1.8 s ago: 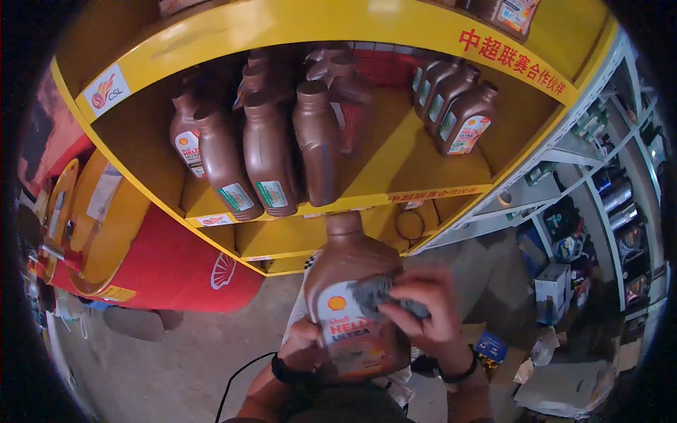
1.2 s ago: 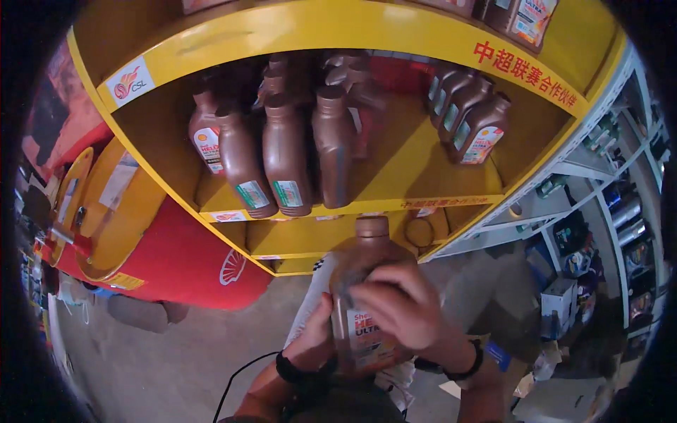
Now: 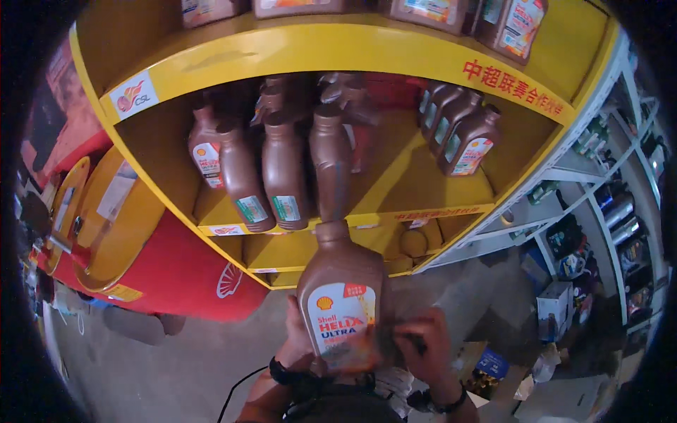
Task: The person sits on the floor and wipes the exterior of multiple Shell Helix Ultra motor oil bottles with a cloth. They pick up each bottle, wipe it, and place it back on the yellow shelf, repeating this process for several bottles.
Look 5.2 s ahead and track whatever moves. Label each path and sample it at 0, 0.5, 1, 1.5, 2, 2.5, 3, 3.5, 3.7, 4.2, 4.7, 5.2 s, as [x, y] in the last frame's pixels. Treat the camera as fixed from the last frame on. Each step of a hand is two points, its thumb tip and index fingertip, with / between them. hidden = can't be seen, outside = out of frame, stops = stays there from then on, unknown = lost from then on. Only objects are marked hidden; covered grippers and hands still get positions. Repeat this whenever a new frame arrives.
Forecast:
brown Shell Helix oil bottle: [342, 301] [357, 314] [352, 312] [354, 322] [361, 321] [363, 315] [357, 300] [368, 309] [350, 301] [325, 294] [333, 313] [310, 309]
gray wiping cloth: [389, 341] [396, 311] [407, 326] [399, 327] [418, 309] [429, 306] [421, 318] [412, 330] [408, 335] [367, 305] [361, 288] [347, 325]
left hand: [272, 292]/[333, 281] [328, 302]/[326, 284] [353, 336]/[343, 290] [342, 349]/[347, 299] [361, 352]/[357, 290] [367, 344]/[352, 280] [365, 317]/[344, 265] [341, 303]/[320, 268] [346, 301]/[329, 263] [298, 294]/[311, 273] [321, 300]/[329, 287] [318, 311]/[328, 301]
right hand: [394, 338]/[399, 327] [405, 304]/[397, 288] [406, 329]/[400, 288] [383, 290]/[359, 277] [396, 315]/[387, 305] [421, 298]/[406, 285] [378, 308]/[396, 283] [322, 325]/[337, 309] [416, 332]/[402, 310] [371, 321]/[374, 281] [360, 303]/[359, 258] [351, 327]/[353, 294]

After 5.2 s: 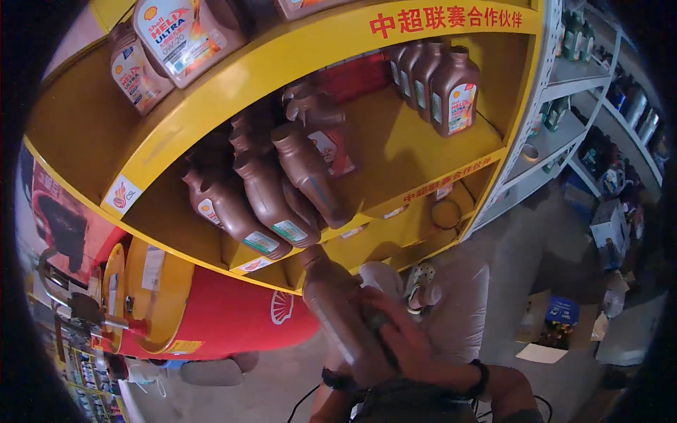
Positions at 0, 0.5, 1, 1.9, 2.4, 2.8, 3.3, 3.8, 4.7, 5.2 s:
brown Shell Helix oil bottle: [344, 315] [347, 312] [346, 315] [358, 302] [344, 292] [353, 305] [358, 328] [358, 325] [345, 307] [358, 308]
gray wiping cloth: [376, 323] [377, 287] [384, 316] [377, 255] [361, 259] [367, 237] [377, 298] [382, 289] [375, 282] [334, 383]
left hand: [350, 315]/[360, 303] [365, 306]/[375, 295] [347, 302]/[356, 292] [358, 326]/[359, 295] [345, 301]/[353, 271] [335, 314]/[347, 283] [334, 340]/[349, 317] [326, 346]/[344, 325] [318, 324]/[342, 304] [313, 315]/[340, 295]
right hand: [379, 325]/[374, 291] [381, 265]/[367, 239] [389, 333]/[377, 304] [380, 274]/[398, 224] [359, 294]/[378, 245] [375, 260]/[379, 227] [379, 319]/[380, 301] [377, 323]/[376, 306] [376, 313]/[368, 288] [353, 399]/[331, 385]

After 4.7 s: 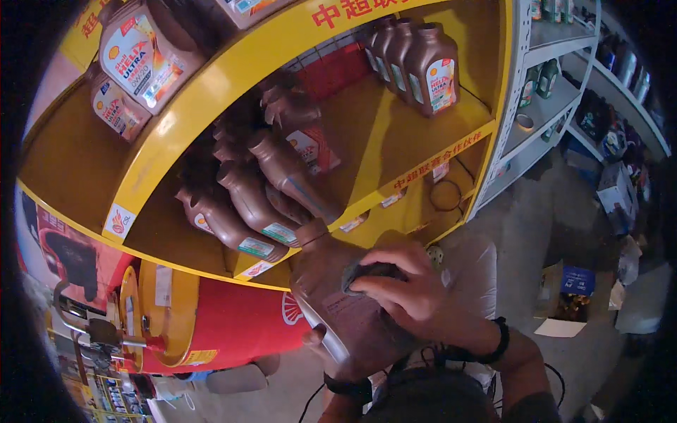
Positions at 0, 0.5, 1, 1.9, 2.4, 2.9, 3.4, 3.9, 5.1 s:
brown Shell Helix oil bottle: [347, 301] [359, 301] [362, 289] [354, 150] [345, 152] [348, 164] [349, 171] [345, 176] [348, 142]
gray wiping cloth: [365, 276] [341, 378] [371, 309] [410, 197] [417, 128] hidden hidden hidden [460, 142]
left hand: [320, 321]/[344, 299] [314, 313]/[341, 290] [319, 303]/[348, 280] [406, 169]/[334, 145] [385, 178]/[330, 165] [386, 194]/[336, 186] [390, 203]/[336, 190] [388, 198]/[337, 192] [392, 168]/[330, 157]
right hand: [370, 307]/[357, 283] [360, 393]/[338, 381] [390, 363]/[375, 352] [395, 201]/[405, 178] [407, 158]/[407, 144] unknown

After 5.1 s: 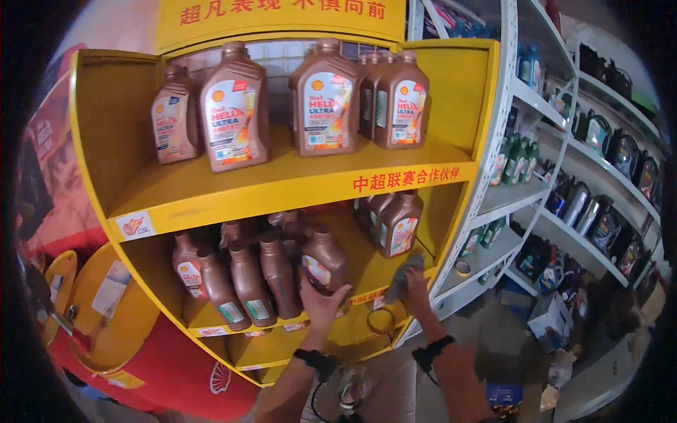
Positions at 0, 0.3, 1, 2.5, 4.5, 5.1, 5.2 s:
brown Shell Helix oil bottle: [324, 261] [347, 261] [347, 244] [339, 245] stops
gray wiping cloth: [402, 280] [369, 302] [353, 301] [205, 298] hidden hidden hidden
brown Shell Helix oil bottle: [279, 276] [279, 276] [279, 276] [294, 267] [389, 228] [395, 230] [394, 231]
left hand: [348, 289]/[303, 267] [365, 283]/[317, 266] [339, 285]/[334, 273] [215, 295]/[210, 288] [191, 294]/[189, 290] [191, 307]/[189, 302] [197, 310]/[196, 306]
right hand: [405, 285]/[407, 271] [374, 294]/[376, 287] [340, 274]/[373, 255] [292, 300]/[319, 274] [379, 251]/[409, 235] [381, 255]/[406, 247] [385, 254]/[410, 243]

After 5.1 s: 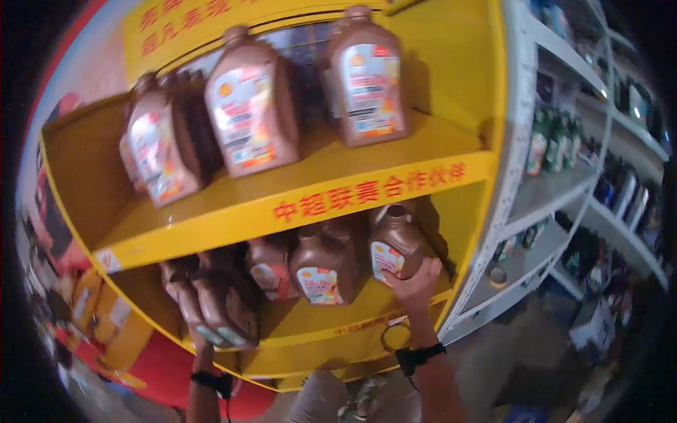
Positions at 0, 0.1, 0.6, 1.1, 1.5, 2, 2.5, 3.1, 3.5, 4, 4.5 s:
gray wiping cloth: hidden hidden hidden [217, 310] [215, 318] [223, 314] [219, 316] [218, 321] [216, 324] hidden hidden
brown Shell Helix oil bottle: [398, 246] [399, 246] [410, 238] [399, 248] stops
brown Shell Helix oil bottle: [225, 309] [225, 309] [225, 309] [225, 309] [237, 308] [267, 297] [259, 309] [310, 299] [331, 273] [345, 257] [341, 251]
left hand: [200, 319]/[199, 315] [207, 322]/[206, 318] [218, 313]/[214, 305] [221, 309]/[218, 303] [218, 314]/[215, 306] [223, 314]/[219, 306] [219, 316]/[215, 308] [220, 320]/[217, 312] [218, 320]/[215, 311] [219, 325]/[213, 313] [217, 322]/[209, 312]
right hand: [385, 274]/[417, 264] [390, 273]/[422, 259] [409, 261]/[434, 241] [345, 317]/[380, 298] [250, 350]/[268, 316] [291, 339]/[294, 311] [265, 350]/[266, 325] [296, 322]/[342, 306] [316, 293]/[365, 281] [324, 284]/[373, 251] [327, 283]/[375, 263]

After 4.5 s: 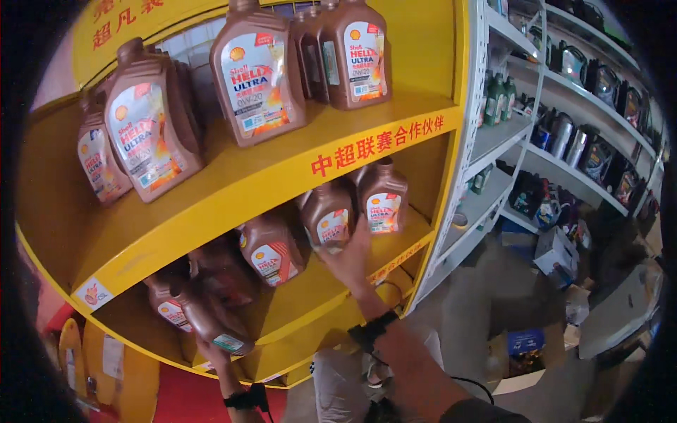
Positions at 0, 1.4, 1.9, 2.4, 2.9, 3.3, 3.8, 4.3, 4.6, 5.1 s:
gray wiping cloth: hidden [237, 326] hidden hidden hidden hidden hidden [396, 285] [425, 299] [420, 320]
brown Shell Helix oil bottle: [212, 317] [340, 234] [335, 232] [325, 221] [322, 219] [325, 218] stops
left hand: [210, 333]/[198, 324] [247, 326]/[242, 321] [347, 269]/[307, 246] [334, 255]/[302, 242] [329, 252]/[305, 245] [328, 255]/[309, 254] [329, 256]/[308, 252] [398, 289]/[389, 277] [417, 268]/[407, 249] [394, 230]/[361, 221]
right hand: [320, 252]/[362, 221] [333, 268]/[364, 230] [344, 262]/[341, 242] [331, 248]/[334, 227] [324, 245]/[343, 225] [330, 247]/[348, 229] [352, 277]/[358, 251] [396, 300]/[384, 289] [433, 300]/[420, 293] [420, 332]/[418, 323]

